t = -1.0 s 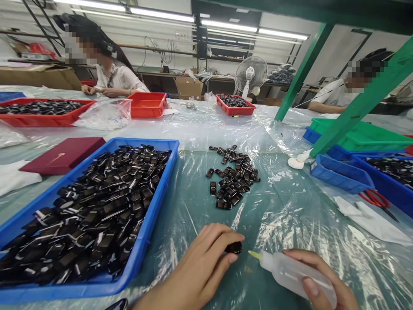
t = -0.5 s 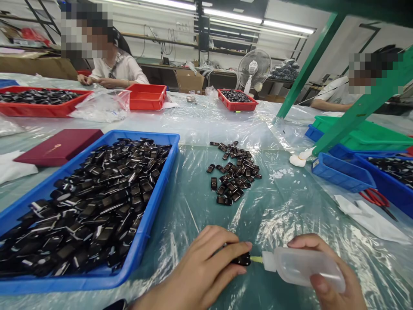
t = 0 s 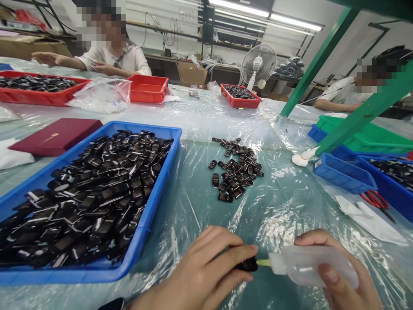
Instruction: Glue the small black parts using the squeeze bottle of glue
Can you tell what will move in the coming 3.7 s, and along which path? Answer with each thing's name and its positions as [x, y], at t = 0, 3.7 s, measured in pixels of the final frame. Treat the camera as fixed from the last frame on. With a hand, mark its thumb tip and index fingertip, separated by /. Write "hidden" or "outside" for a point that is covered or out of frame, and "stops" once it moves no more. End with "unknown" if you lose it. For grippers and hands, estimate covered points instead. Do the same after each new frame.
translucent glue squeeze bottle: [313, 265] [306, 234]
small black plastic part: [248, 263] [220, 216]
left hand: [251, 276]/[259, 250] [219, 223]/[228, 218]
right hand: [309, 255]/[295, 248] [267, 262]/[259, 244]

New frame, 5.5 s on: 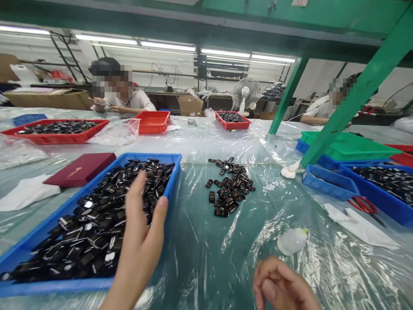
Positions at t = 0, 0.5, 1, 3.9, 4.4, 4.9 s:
translucent glue squeeze bottle: [292, 241] [292, 241] [292, 241] hidden hidden [291, 263]
small black plastic part: [221, 213] [225, 219] [231, 230] [239, 256] [245, 267] [246, 268]
left hand: [169, 198]/[152, 174] [224, 221]/[228, 219] [226, 232]/[232, 227] [240, 259]/[250, 248] [248, 274]/[255, 261] [248, 275]/[254, 262]

